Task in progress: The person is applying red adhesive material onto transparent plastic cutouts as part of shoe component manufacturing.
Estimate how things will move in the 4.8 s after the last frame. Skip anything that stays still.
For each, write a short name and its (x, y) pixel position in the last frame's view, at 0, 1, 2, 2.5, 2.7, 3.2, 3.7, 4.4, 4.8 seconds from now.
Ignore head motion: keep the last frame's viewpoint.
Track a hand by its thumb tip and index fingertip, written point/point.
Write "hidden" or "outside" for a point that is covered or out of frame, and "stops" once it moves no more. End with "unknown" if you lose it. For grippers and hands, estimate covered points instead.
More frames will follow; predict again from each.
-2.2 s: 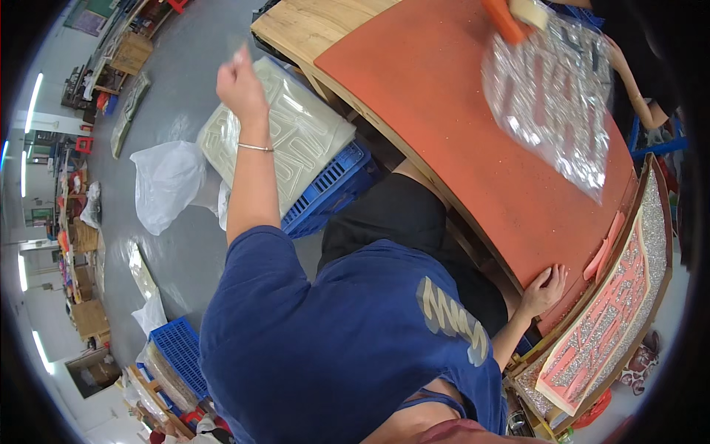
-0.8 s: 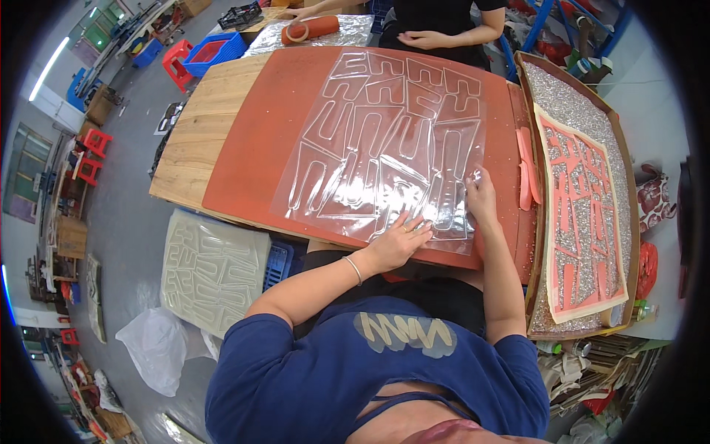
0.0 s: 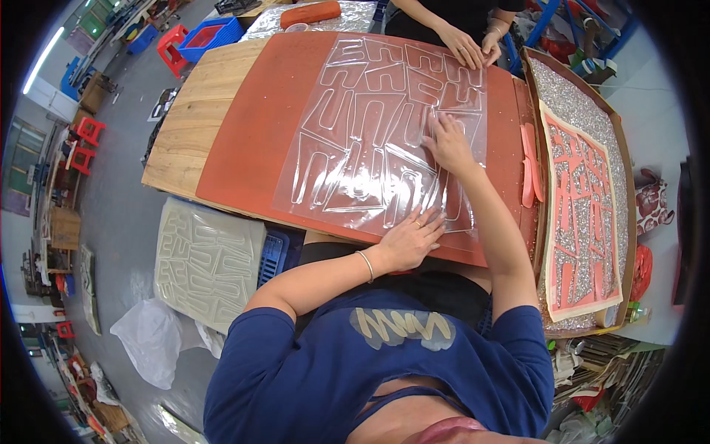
left hand: (437, 246)/(443, 226) (341, 100)/(312, 92) unknown
right hand: (427, 138)/(432, 114) (433, 106)/(439, 95) (441, 93)/(446, 87) (440, 95)/(446, 88) (439, 94)/(445, 85) (432, 93)/(440, 84) (433, 93)/(441, 85) (449, 91)/(451, 91) (450, 90)/(451, 83)

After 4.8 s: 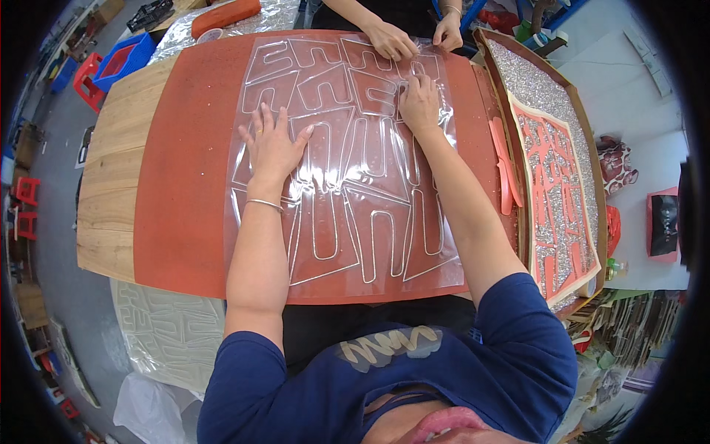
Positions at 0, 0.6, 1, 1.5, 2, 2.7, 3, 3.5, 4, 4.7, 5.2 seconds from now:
clear backing film: hidden hidden hidden hidden hidden (353, 159) (345, 163) (340, 155) (338, 165) (336, 166) (341, 175)
left hand: (307, 129)/(280, 109) (310, 129)/(287, 110) (292, 121)/(278, 110) (293, 75)/(280, 61) (303, 61)/(290, 45) (317, 51)/(336, 44) (303, 84)/(303, 79) (293, 41)/(297, 39) (271, 73)/(271, 75) (260, 52)/(265, 47) (245, 97)/(247, 97)
right hand: (407, 89)/(407, 81) (369, 81)/(371, 64) (355, 76)/(364, 64) (349, 95)/(362, 76) (353, 132)/(351, 107) (355, 160)/(348, 128) (354, 156)/(349, 131) (352, 156)/(350, 135) (351, 151)/(348, 131) (392, 174)/(385, 155) (385, 177)/(375, 161)

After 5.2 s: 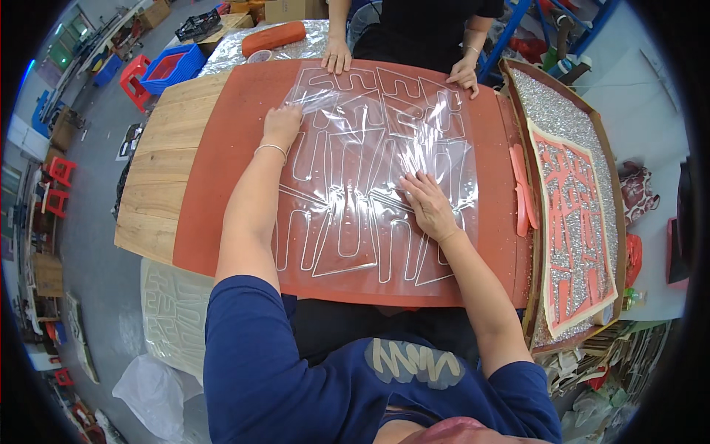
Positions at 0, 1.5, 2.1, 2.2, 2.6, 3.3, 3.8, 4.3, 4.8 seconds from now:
clear backing film: (375, 191) (346, 412) (363, 395) (366, 365) outside outside outside (157, 438) (138, 202)
left hand: (295, 115)/(296, 115) (234, 334)/(232, 330) (359, 410)/(363, 401) (355, 409)/(357, 398) outside/(204, 416) (144, 413)/(141, 391) outside unknown
right hand: (414, 195)/(406, 180) (407, 414)/(400, 410) (452, 248)/(454, 213) (462, 221)/(466, 192) (422, 307)/(428, 290) (376, 382)/(382, 362) (283, 442)/(286, 434) (228, 392)/(233, 384) (220, 272)/(222, 289)

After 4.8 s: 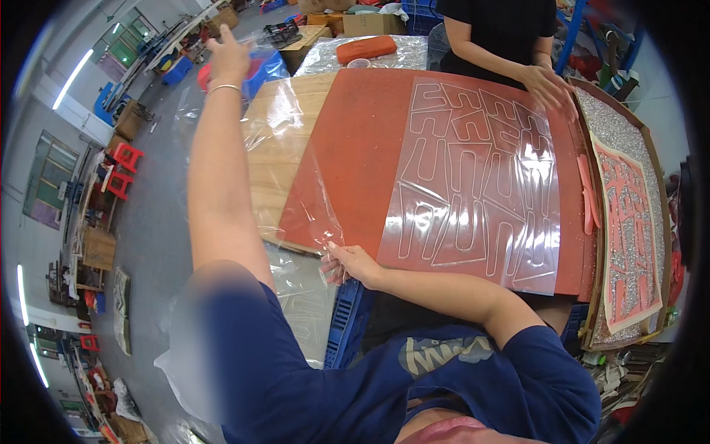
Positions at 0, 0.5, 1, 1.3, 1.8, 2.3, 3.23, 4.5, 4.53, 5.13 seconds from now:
clear backing film: (272, 161) (292, 180) (293, 182) (301, 181) stops
red stencil with cream taped border: (626, 235) (626, 235) (626, 235) (626, 235) (678, 228) (605, 152) (475, 180) (469, 206) (472, 201) (462, 196)
left hand: (248, 41)/(223, 28) (310, 191)/(299, 195) (350, 254)/(337, 241) (396, 289)/(391, 279) (440, 301)/(442, 296) (599, 270)/(588, 206) (451, 232)/(473, 210) (379, 229)/(387, 221) (380, 233)/(387, 225) (372, 238)/(375, 234)
right hand: (329, 245)/(324, 264) (340, 234)/(329, 254) (413, 304)/(406, 306) (567, 310)/(578, 300) unknown

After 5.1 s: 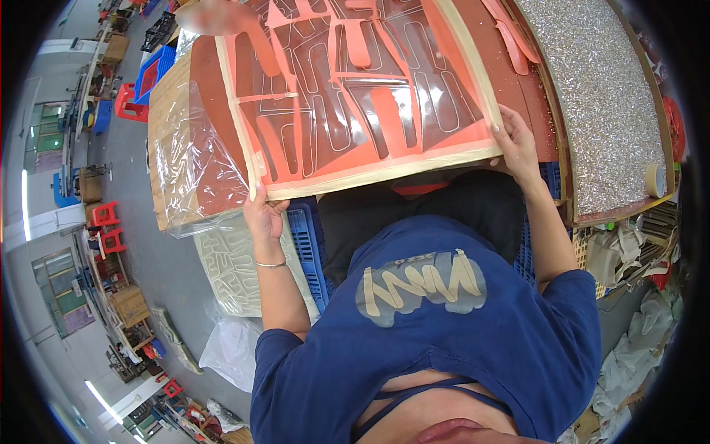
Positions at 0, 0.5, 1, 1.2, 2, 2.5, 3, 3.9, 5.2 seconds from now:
red stencil with cream taped border: (357, 87) (368, 91) (371, 96) (367, 96) (366, 90) (368, 90) (372, 92) (366, 104) (362, 105)
left hand: (257, 181)/(265, 174) (273, 180)/(281, 183) (262, 184)/(268, 190) (244, 183)/(250, 176) (252, 191)/(255, 183) (248, 191)/(254, 183) (232, 183)/(243, 170) (268, 186)/(267, 175) (286, 189)/(292, 184)
right hand: (494, 125)/(491, 109) (503, 127)/(502, 107) (506, 131)/(503, 119) (504, 134)/(501, 122) (496, 159)/(491, 149) (494, 162)/(487, 152) (531, 112)/(517, 105) (497, 152)/(491, 143) (497, 160)/(493, 148)

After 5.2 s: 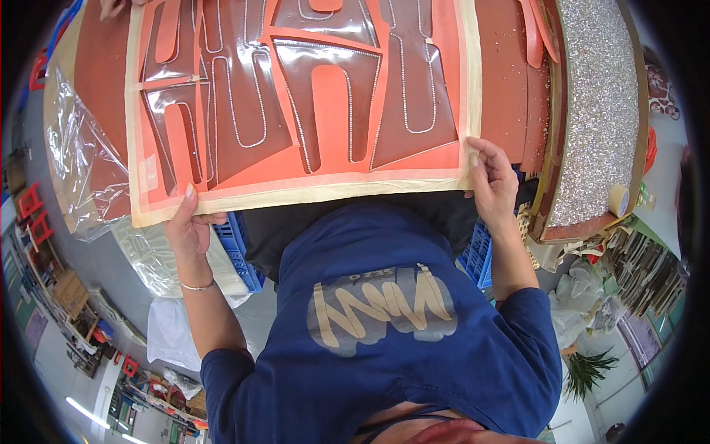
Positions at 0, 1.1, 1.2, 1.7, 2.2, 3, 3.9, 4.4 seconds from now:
red stencil with cream taped border: (302, 89) (282, 91) (282, 88) (285, 83) (285, 83) (287, 79) (278, 81) (276, 79)
left hand: (188, 188)/(195, 174) (180, 193)/(202, 191) (179, 196)/(199, 194) (200, 194)/(208, 192) (202, 194)/(211, 191) (205, 191)/(212, 196) (188, 195)/(200, 192) (185, 194)/(199, 194)
right hand: (474, 158)/(470, 141) (474, 153)/(470, 135) (474, 153)/(471, 136) (478, 149)/(474, 135) (476, 148)/(473, 134) (476, 147)/(473, 135) (470, 154)/(474, 139) (366, 205)/(376, 129)

